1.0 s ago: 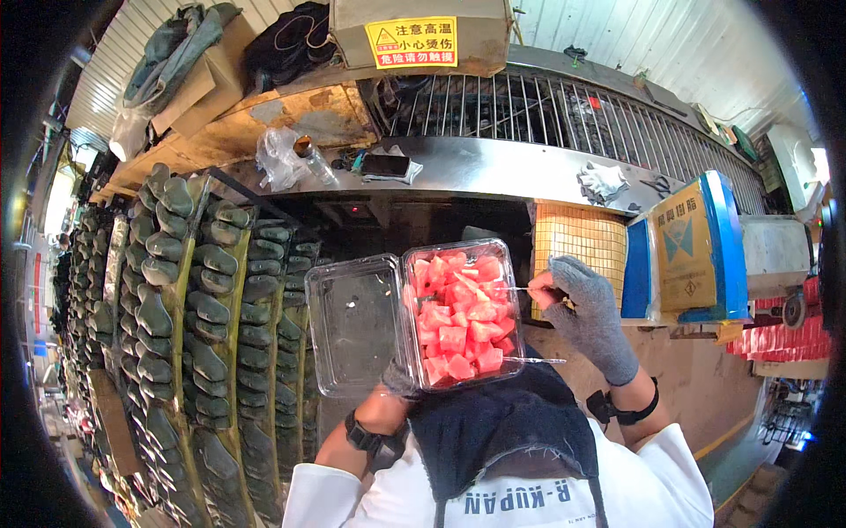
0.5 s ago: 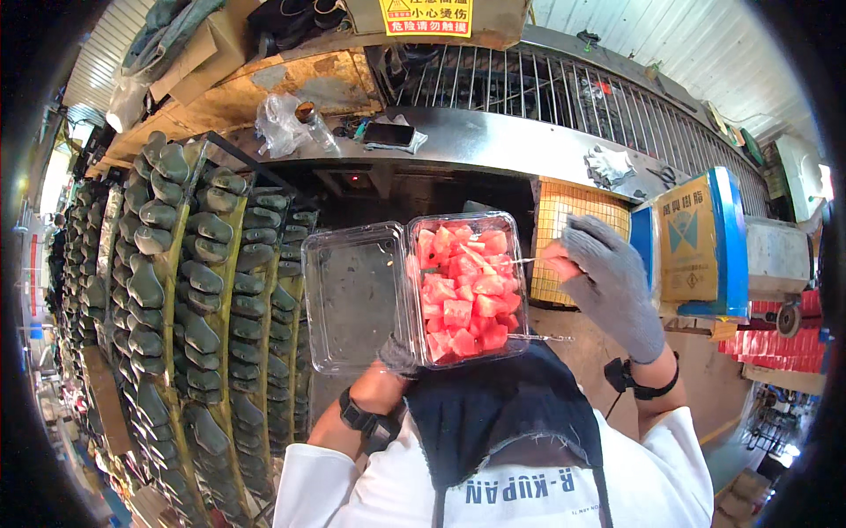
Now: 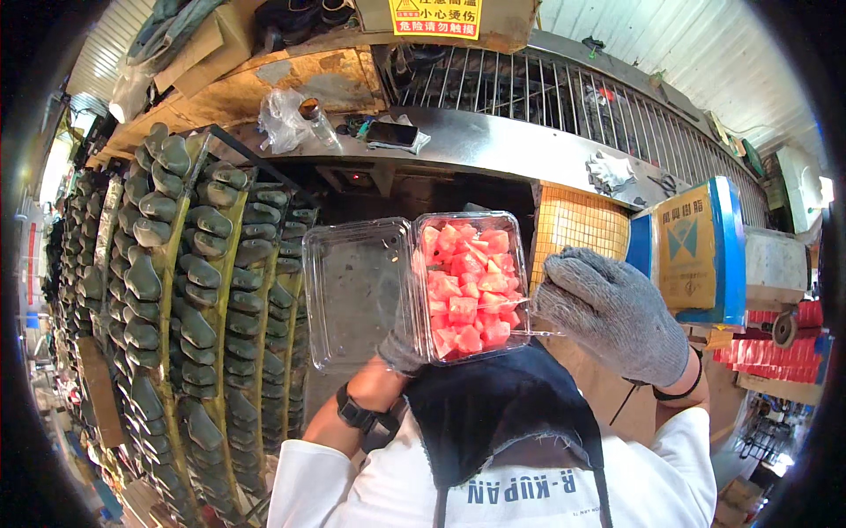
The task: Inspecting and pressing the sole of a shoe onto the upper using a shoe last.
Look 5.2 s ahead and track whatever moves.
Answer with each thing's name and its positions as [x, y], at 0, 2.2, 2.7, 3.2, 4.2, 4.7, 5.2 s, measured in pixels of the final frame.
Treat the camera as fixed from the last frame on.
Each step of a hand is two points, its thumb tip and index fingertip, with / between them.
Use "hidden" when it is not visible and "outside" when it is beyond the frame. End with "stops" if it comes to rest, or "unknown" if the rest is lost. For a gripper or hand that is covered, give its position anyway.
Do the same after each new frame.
clear plastic box of watermelon chunks: [443, 289] hidden hidden [444, 291] hidden hidden [417, 245]
small clear plastic fork: [521, 302] [554, 270] [527, 260] [499, 275] [622, 307] [708, 337] [491, 179]
right hand: [560, 328]/[538, 299] [589, 286]/[575, 286] [553, 270]/[555, 259] [545, 296]/[532, 262] [632, 255]/[620, 271] [702, 311]/[683, 324] [534, 187]/[529, 165]

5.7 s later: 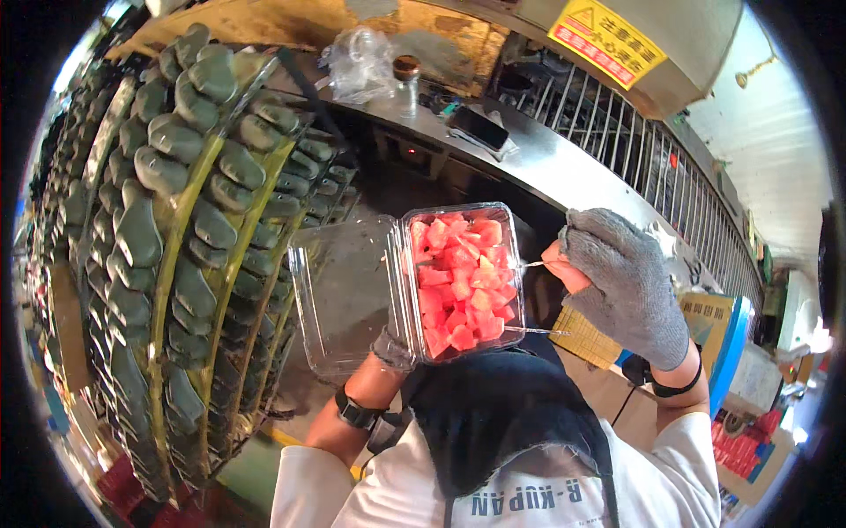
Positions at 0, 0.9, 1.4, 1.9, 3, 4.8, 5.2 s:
clear plastic box of watermelon chunks: [439, 284] [463, 283] [510, 280] [511, 268] [466, 282] [539, 167] [537, 158]
small clear plastic fork: [531, 265] hidden hidden [602, 318] [571, 328] hidden hidden
left hand: [413, 249]/[476, 243] [425, 239]/[494, 228] [507, 244]/[544, 236] [507, 243]/[545, 237] [461, 261]/[502, 241] [499, 161]/[513, 160] [554, 183]/[545, 155]
right hand: [569, 293]/[560, 243] [555, 259]/[536, 218] [602, 321]/[602, 284] [612, 350]/[624, 324] [605, 320]/[599, 254] [574, 176]/[560, 175] [583, 151]/[558, 168]

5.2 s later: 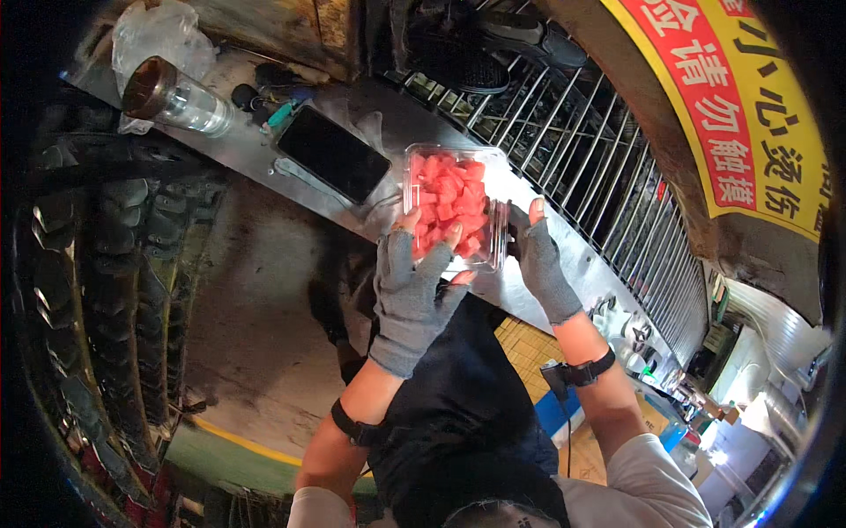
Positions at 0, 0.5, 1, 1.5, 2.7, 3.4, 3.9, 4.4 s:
clear plastic box of watermelon chunks: [449, 205] [450, 203] [428, 207] [435, 219] [437, 210] stops
small clear plastic fork: hidden hidden hidden hidden hidden [502, 218] [502, 141] [460, 177]
left hand: [464, 274]/[457, 225] [449, 274]/[413, 215] [416, 256]/[387, 215] [420, 259]/[389, 224] [427, 248]/[419, 243] [436, 246]/[428, 248] [420, 250]/[416, 251] [423, 269]/[418, 262]
right hand: [541, 200]/[491, 207] [528, 225]/[510, 215] [497, 254]/[499, 241] [512, 221]/[514, 210] [491, 227]/[488, 209] [519, 214]/[518, 203] [520, 118]/[514, 120] [471, 156]/[462, 154]

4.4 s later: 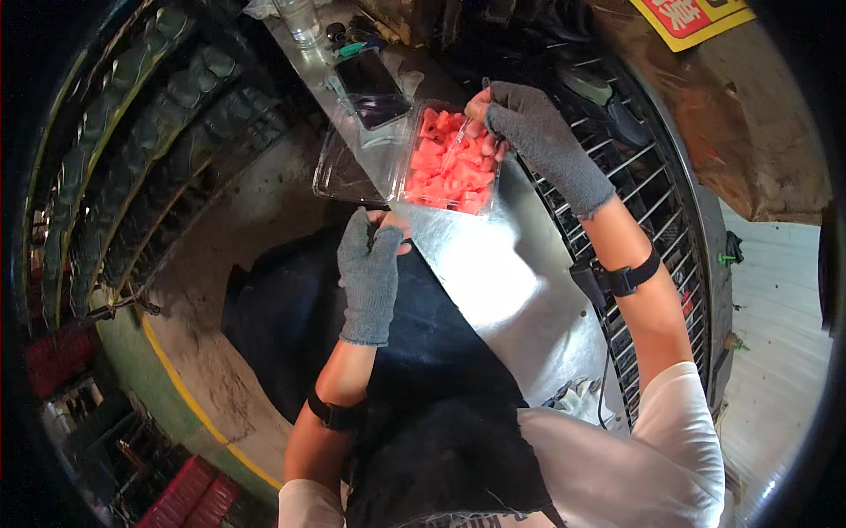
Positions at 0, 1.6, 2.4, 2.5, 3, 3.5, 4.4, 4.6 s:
clear plastic box of watermelon chunks: [436, 161] [457, 150] [423, 150] stops
left hand: [393, 219]/[394, 216] [448, 229]/[458, 193] [237, 373]/[229, 356] [262, 391]/[261, 376] [250, 369]/[255, 352] [232, 351]/[228, 345] [359, 445]/[357, 431] [375, 461]/[377, 445]
right hand: [475, 108]/[473, 118] [511, 167]/[499, 188] [508, 292]/[504, 293] [514, 288]/[515, 285] [489, 179]/[479, 183] [443, 196]/[447, 209] [455, 388]/[455, 366] [468, 406]/[468, 384]

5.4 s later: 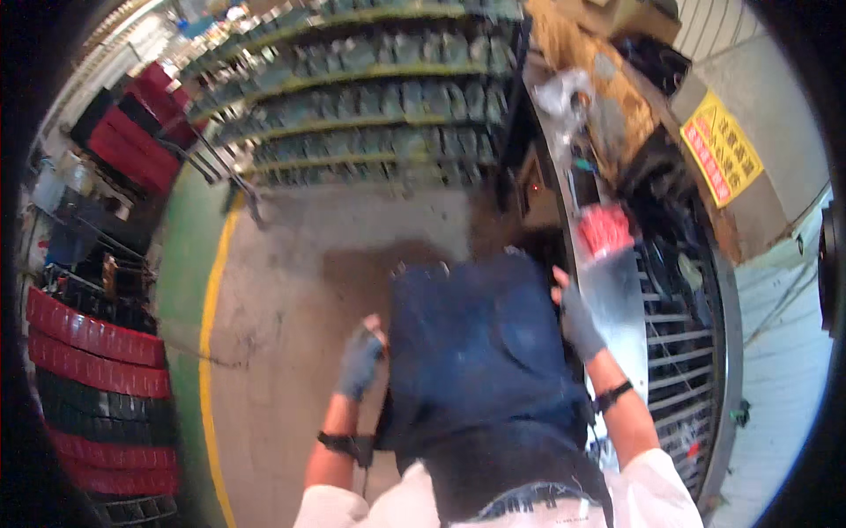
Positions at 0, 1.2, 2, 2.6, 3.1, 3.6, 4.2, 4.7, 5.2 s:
black rubber shoe sole: [660, 264] [660, 264] [660, 264] [660, 264] [660, 264] [641, 259] [637, 362] [530, 338] [527, 332]
black leather shoe upper on green last: [693, 281] [693, 281] [693, 281] [693, 281] [693, 281] [693, 281] [693, 281] [693, 281] [685, 300]
left hand: [382, 337]/[378, 321] [350, 298]/[336, 298] [406, 327]/[404, 311] [354, 279]/[349, 278] [416, 253]/[415, 252] [517, 378]/[514, 365] [575, 369]/[609, 317] [522, 345]/[522, 346] [524, 344]/[527, 340]
right hand: [561, 288]/[553, 274] [555, 286]/[568, 281] [576, 333]/[572, 321] [549, 276]/[553, 258] [583, 316]/[587, 299] [639, 297]/[647, 274] [652, 360]/[640, 373] [680, 332]/[708, 314] [677, 321]/[702, 299]

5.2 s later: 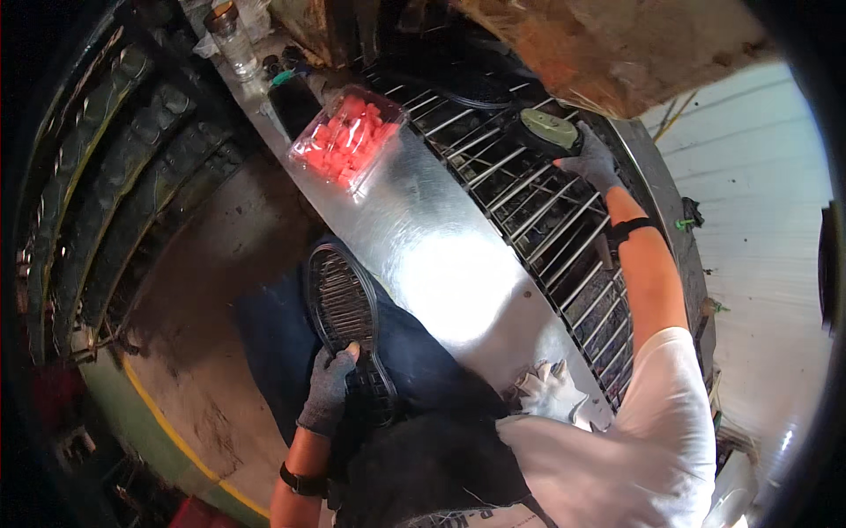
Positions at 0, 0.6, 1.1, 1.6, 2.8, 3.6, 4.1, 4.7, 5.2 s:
black rubber shoe sole: [350, 330] [343, 360] [343, 360] [336, 342] [271, 280] [265, 356] [297, 334] [237, 287] [329, 343]
black leather shoe upper on green last: [555, 136] [494, 273] [317, 398] [418, 318] [320, 400] [290, 451] [308, 447] [276, 387] [351, 425]
left hand: [354, 349]/[360, 334] [296, 349]/[299, 313] [249, 350]/[298, 295] [278, 275]/[302, 248] [205, 342]/[258, 274] [248, 469]/[198, 354] [285, 459]/[250, 354] [275, 393]/[192, 342] [369, 429]/[271, 384]
right hand: [557, 164]/[580, 122] [520, 300]/[520, 243] [369, 364]/[333, 357] [468, 282]/[407, 301] [371, 357]/[343, 355] [332, 407]/[351, 386] [337, 414]/[315, 287] [356, 427]/[358, 321] [396, 397]/[379, 332]

